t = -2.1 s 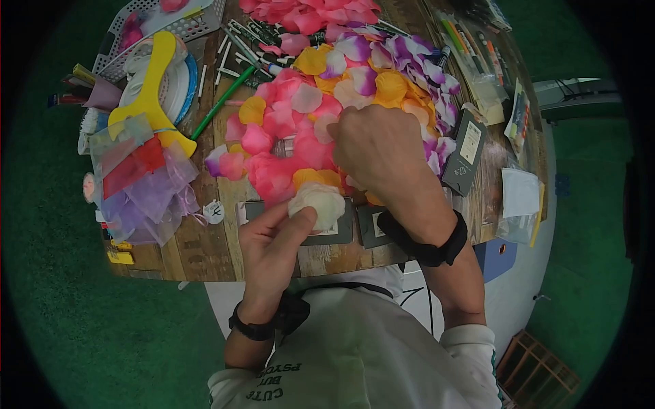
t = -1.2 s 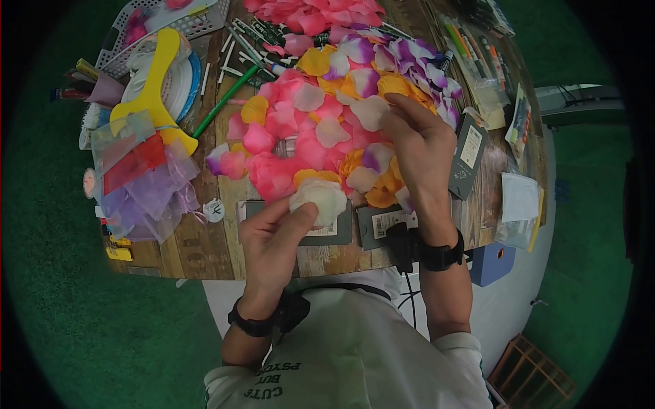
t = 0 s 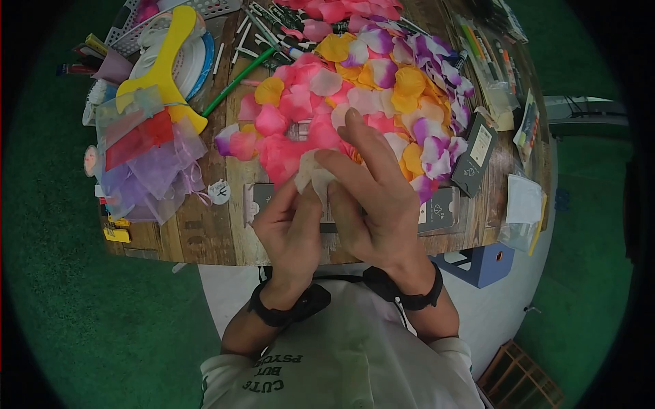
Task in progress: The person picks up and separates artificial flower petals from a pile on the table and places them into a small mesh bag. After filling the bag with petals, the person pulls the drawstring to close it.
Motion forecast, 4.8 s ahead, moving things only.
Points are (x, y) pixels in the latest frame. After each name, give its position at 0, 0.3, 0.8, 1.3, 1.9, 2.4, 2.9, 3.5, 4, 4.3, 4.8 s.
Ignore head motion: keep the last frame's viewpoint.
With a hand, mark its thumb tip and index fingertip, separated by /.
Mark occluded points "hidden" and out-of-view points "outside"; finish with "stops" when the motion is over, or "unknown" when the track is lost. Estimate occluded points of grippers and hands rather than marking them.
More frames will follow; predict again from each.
stack of white fabric petals: (315, 175) (319, 174) (328, 176) (343, 186) (353, 188) (364, 202) (347, 219) (348, 259) (352, 280) (358, 258) (357, 240)
white fabric petal: (321, 182) (321, 188) (323, 195) (344, 203) (354, 199) hidden hidden hidden hidden hidden hidden
left hand: (309, 188)/(308, 163) (312, 188)/(311, 164) (321, 186)/(319, 162) (335, 192)/(332, 170) (341, 198)/(344, 177) (353, 210)/(351, 182) (337, 234)/(333, 203) (344, 263)/(345, 241) (348, 278)/(351, 262) (343, 261)/(349, 246) (346, 241)/(353, 225)
right hand: (342, 182)/(341, 147) (347, 186)/(339, 166) (358, 201)/(353, 181) (378, 207)/(369, 193) (374, 197)/(373, 168) (368, 205)/(363, 181) (368, 225)/(365, 205) (377, 263)/(373, 243) (379, 280)/(378, 257) (408, 188)/(412, 167) (394, 169)/(396, 163)

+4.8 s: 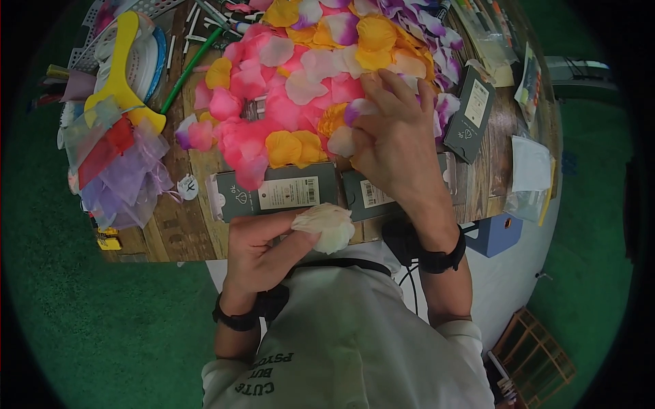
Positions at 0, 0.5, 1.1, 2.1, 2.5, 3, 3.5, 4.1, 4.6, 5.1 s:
stack of white fabric petals: (325, 227) (292, 207) (287, 193) (328, 224) (325, 226) (316, 212) (292, 163) (312, 172) (317, 190) (325, 191)
white fabric petal: (344, 141) (331, 140) hidden (322, 196) (317, 183) (312, 176) (357, 153) (314, 185) (315, 212) (321, 199)
left hand: (312, 230)/(320, 210) (270, 213)/(298, 186) (264, 201)/(288, 170) (307, 230)/(313, 204) (311, 237)/(317, 212) (305, 225)/(311, 201) (276, 173)/(287, 157) (296, 192)/(305, 164) (301, 208)/(310, 180) (309, 208)/(317, 178)
right hand: (368, 138)/(370, 131) (369, 149)/(372, 141) (339, 202)/(343, 185) (339, 204)/(326, 162) (346, 185)/(334, 155) (335, 183)/(321, 156) (375, 150)/(365, 134) (328, 177)/(338, 139) (333, 187)/(324, 135) (334, 194)/(327, 149)

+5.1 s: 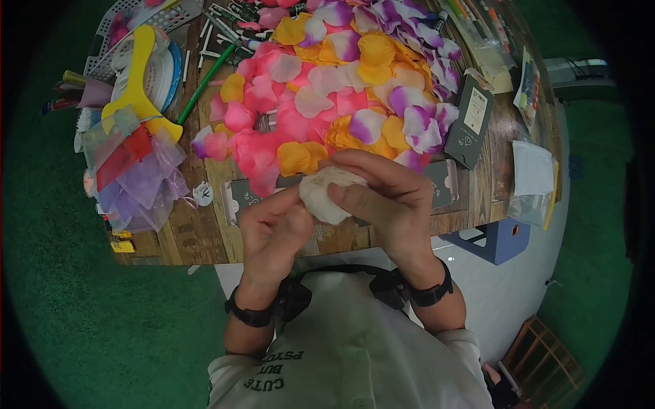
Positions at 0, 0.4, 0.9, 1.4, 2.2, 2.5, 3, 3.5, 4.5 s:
stack of white fabric petals: (331, 194) (334, 197) (312, 214) (294, 186) (303, 195) (332, 207) (282, 201) (287, 190) (299, 182)
white fabric petal: (324, 80) (324, 80) (324, 80) (324, 80) (310, 111) (301, 162) (280, 163) (310, 158) (305, 186)
left hand: (316, 210)/(323, 183) (326, 213)/(329, 183) (309, 213)/(307, 176) (287, 197)/(290, 174) (288, 200)/(282, 171) (313, 213)/(316, 187) (275, 214)/(267, 183) (281, 203)/(282, 175) (283, 195)/(295, 171)
right hand: (339, 197)/(332, 157) (349, 195)/(338, 163) (337, 211)/(329, 193) (352, 154)/(343, 136) (342, 115)/(325, 95) (324, 162)/(300, 156) (305, 169)/(286, 164) (340, 157)/(334, 133) (318, 182)/(322, 143)

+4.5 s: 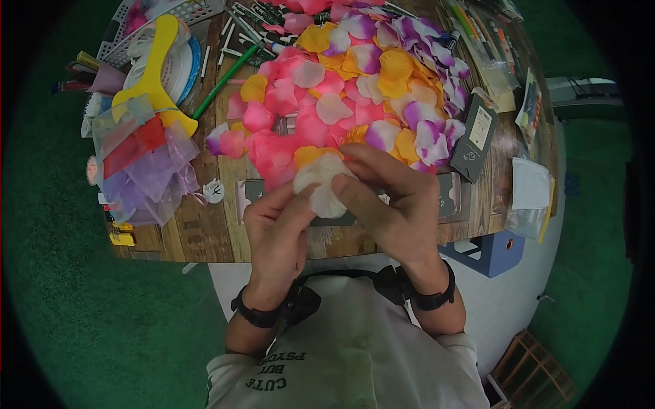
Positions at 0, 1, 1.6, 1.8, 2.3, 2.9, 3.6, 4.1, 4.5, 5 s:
stack of white fabric petals: (323, 184) (306, 184) (288, 210) (301, 243) (321, 220) (307, 186) (326, 192) (335, 193) (329, 192) (320, 218)
white fabric petal: (333, 108) (333, 108) (339, 156) (342, 189) (318, 171) (366, 186) (331, 201) hidden hidden hidden
left hand: (308, 195)/(319, 173) (297, 189)/(304, 173) (253, 207)/(286, 179) (265, 244)/(306, 211) (306, 227)/(322, 200) (302, 197)/(306, 171) (313, 198)/(324, 176) (333, 206)/(336, 179) (317, 201)/(316, 172) (309, 221)/(299, 190)
right hand: (342, 185)/(346, 149) (348, 119)/(357, 107) (359, 151)/(359, 137) (360, 173)/(358, 161) (367, 164)/(369, 138) (379, 186)/(371, 167) (343, 198)/(350, 152) (351, 199)/(353, 165) (350, 206)/(348, 190) (357, 229)/(345, 218)

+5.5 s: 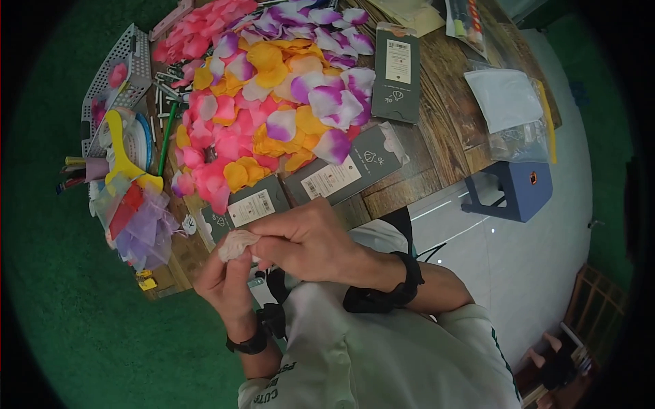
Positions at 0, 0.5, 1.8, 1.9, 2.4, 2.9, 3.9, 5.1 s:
stack of white fabric petals: (238, 245) (241, 227) (211, 145) (212, 144) (206, 151) (198, 167) (202, 162) (224, 165)
white fabric petal: (256, 89) (256, 89) (253, 79) (250, 81) (252, 106) (242, 126) (239, 135) (234, 169)
left hand: (239, 252)/(232, 230) (242, 232)/(239, 212) (203, 149)/(210, 140) (205, 148)/(211, 138) (200, 156)/(206, 144) (184, 162)/(207, 145) (196, 170)/(205, 153) (220, 177)/(228, 159)
right hand: (260, 244)/(246, 243) (258, 224)/(248, 224) (264, 80)/(254, 69) (262, 80)/(253, 70) (269, 108)/(257, 100) (257, 128)/(240, 116) (231, 120)/(226, 111) (238, 159)/(238, 141)

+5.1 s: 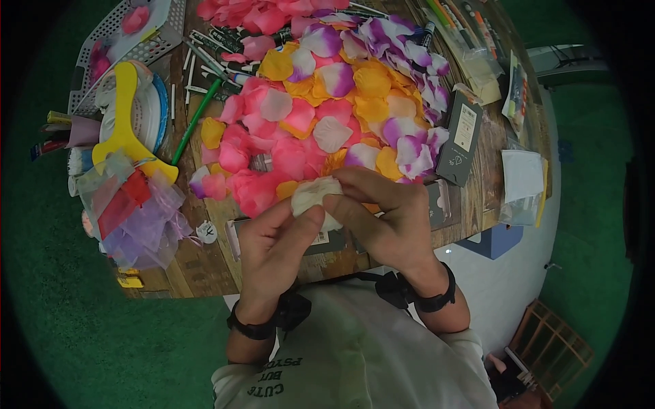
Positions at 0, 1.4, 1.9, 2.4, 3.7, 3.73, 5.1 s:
stack of white fabric petals: (317, 199) (310, 218) (302, 193) (315, 201) (339, 211) (338, 210) (355, 249)
white fabric petal: (332, 134) (317, 184) (331, 251) (325, 221) hidden hidden hidden
left hand: (317, 215)/(319, 190) (298, 231)/(302, 198) (290, 208)/(299, 185) (305, 216)/(316, 192) (323, 220)/(323, 187) (324, 220)/(322, 185) (342, 251)/(342, 217)
right hand: (341, 199)/(338, 176) (339, 196)/(331, 169) (356, 223)/(349, 198) (333, 210)/(337, 168) (361, 213)/(349, 195) (361, 213)/(350, 196) (381, 255)/(384, 231)

